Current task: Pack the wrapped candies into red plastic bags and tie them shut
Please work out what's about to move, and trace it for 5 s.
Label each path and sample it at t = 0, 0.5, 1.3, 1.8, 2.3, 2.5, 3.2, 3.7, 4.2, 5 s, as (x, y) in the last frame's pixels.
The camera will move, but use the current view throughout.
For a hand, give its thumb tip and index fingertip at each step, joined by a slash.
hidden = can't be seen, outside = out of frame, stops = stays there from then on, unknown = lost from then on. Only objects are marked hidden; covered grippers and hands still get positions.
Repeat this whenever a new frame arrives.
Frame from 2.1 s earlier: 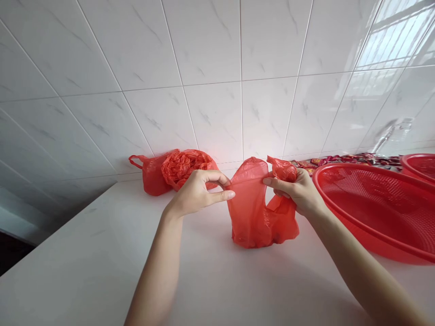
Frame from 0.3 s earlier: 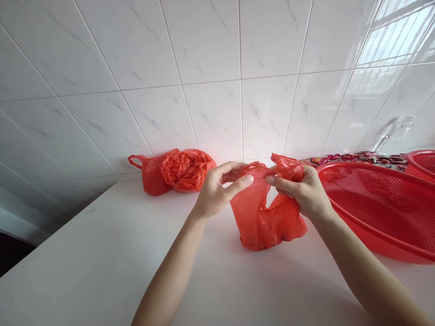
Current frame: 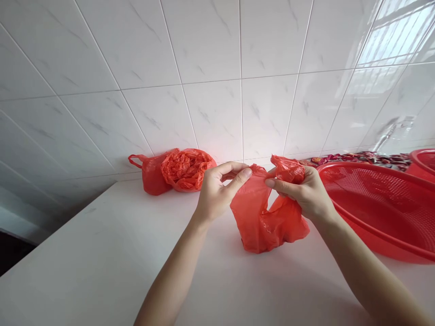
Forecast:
left hand: (254, 171)/(254, 170) (255, 174)/(255, 175) (259, 179)/(259, 184) (250, 167)/(248, 182) (245, 180)/(243, 186) (243, 179)/(240, 185) (244, 191)/(241, 189) (240, 189)/(239, 187) (238, 188)/(237, 186) (277, 181)/(271, 169)
right hand: (266, 180)/(276, 186) (268, 177)/(294, 188) (269, 173)/(294, 188) (265, 181)/(296, 187) (264, 184)/(290, 185) (263, 189)/(282, 189) (264, 188)/(286, 188) (265, 188)/(283, 188) (265, 187)/(270, 187) (280, 158)/(259, 160)

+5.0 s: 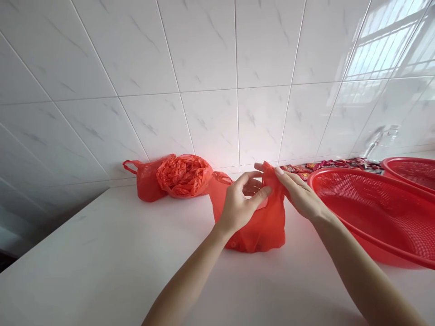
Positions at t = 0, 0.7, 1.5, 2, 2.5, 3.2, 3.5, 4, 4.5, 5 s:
left hand: (273, 188)/(267, 176) (263, 185)/(267, 178) (262, 180)/(263, 180) (266, 184)/(262, 177) (263, 186)/(260, 188) (255, 182)/(253, 188) (256, 182)/(254, 189) (258, 182)/(255, 187) (261, 192)/(256, 203) (268, 193)/(264, 189)
right hand: (275, 165)/(255, 167) (268, 187)/(267, 188) (266, 183)/(267, 186) (277, 170)/(278, 180) (275, 183)/(279, 184) (278, 184)/(278, 183) (275, 189)/(276, 188) (282, 193)/(280, 178) (272, 184)/(271, 183) (274, 178)/(275, 186)

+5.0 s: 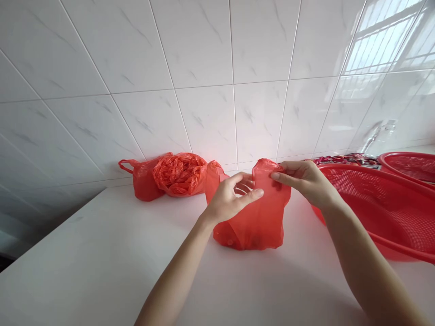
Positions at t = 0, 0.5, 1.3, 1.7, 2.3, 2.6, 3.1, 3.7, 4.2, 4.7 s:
red plastic bag of candies: (251, 215) (252, 217) (253, 215) (249, 212) (248, 212) (247, 213) (242, 202) (243, 203) (245, 212) (248, 218)
left hand: (264, 190)/(260, 186) (259, 178)/(261, 183) (266, 199)/(266, 198) (251, 189)/(251, 190) (213, 167)/(209, 158) (213, 165)/(212, 161) (188, 156)/(190, 154) (203, 161)/(202, 159) (204, 161)/(204, 159) (237, 171)/(239, 165)
right hand: (270, 176)/(272, 184) (270, 183)/(269, 180) (272, 175)/(276, 181) (275, 181)/(277, 182) (272, 170)/(276, 173) (280, 162)/(287, 174) (297, 150)/(300, 164) (286, 155)/(282, 164) (286, 156)/(283, 167) (271, 171)/(268, 175)

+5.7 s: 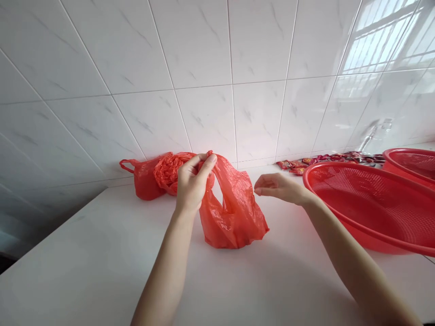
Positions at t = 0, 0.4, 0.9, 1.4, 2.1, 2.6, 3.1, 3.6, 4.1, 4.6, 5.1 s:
red plastic bag of candies: (233, 206) (210, 205) (204, 203) (216, 200) (209, 213) (205, 207) (216, 209) (237, 208) (259, 203) (278, 193) (274, 197)
left hand: (218, 155)/(215, 165) (202, 151)/(197, 164) (191, 148)/(182, 169) (199, 151)/(191, 169) (196, 150)/(187, 171) (190, 147)/(181, 173) (198, 148)/(190, 171) (260, 149)/(252, 164) (241, 165)/(236, 158) (247, 216)/(250, 233) (254, 185)/(249, 171)
right hand: (253, 192)/(256, 193) (236, 222)/(244, 225) (235, 217)/(240, 221) (256, 208)/(260, 208) (239, 223)/(238, 230) (243, 220)/(250, 221) (248, 214)/(247, 209) (247, 183)/(242, 181) (260, 166)/(272, 183) (280, 152)/(292, 174) (270, 158)/(284, 176)

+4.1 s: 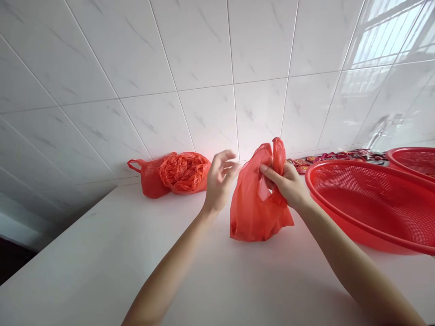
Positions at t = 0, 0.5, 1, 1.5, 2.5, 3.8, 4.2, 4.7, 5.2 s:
red plastic bag of candies: (259, 201) (279, 191) (273, 195) (263, 203) (266, 213) (261, 204) (264, 207) stops
left hand: (240, 164)/(236, 157) (248, 214)/(252, 230) (254, 183)/(250, 170) (257, 147)/(258, 151) (261, 156)/(260, 154) (254, 150)/(252, 147) (269, 157)/(266, 159) (277, 152)/(277, 154) (262, 180)/(263, 182)
right hand: (260, 164)/(271, 181) (279, 151)/(292, 173) (269, 157)/(284, 175) (263, 161)/(265, 178) (272, 181)/(268, 177) (260, 165)/(259, 173) (261, 175)/(269, 186) (257, 171)/(272, 187) (262, 164)/(269, 184)

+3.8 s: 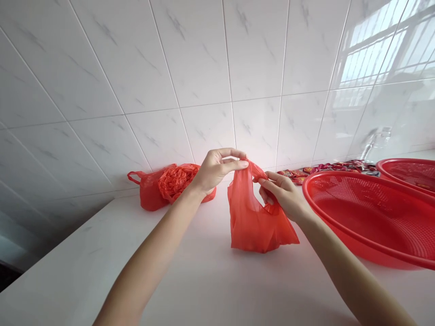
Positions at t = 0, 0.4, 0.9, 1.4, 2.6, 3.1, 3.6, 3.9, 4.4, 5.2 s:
red plastic bag of candies: (259, 216) (262, 220) (263, 219) (265, 221) (269, 224) (269, 228) (265, 224) (262, 223) (258, 224) (248, 220)
left hand: (251, 164)/(249, 160) (265, 171)/(263, 172) (272, 166)/(272, 167) (259, 192)/(261, 194) (263, 196)/(266, 190) (259, 191)/(256, 179) (258, 181)/(264, 189) (256, 180)/(258, 186) (241, 179)/(240, 186) (243, 172)/(241, 178)
right hand: (258, 177)/(257, 185) (258, 187)/(267, 198) (254, 183)/(269, 199) (258, 177)/(267, 196) (262, 172)/(258, 186) (258, 179)/(259, 196) (263, 182)/(254, 180) (263, 185)/(251, 178) (262, 198)/(267, 210) (256, 187)/(263, 201)

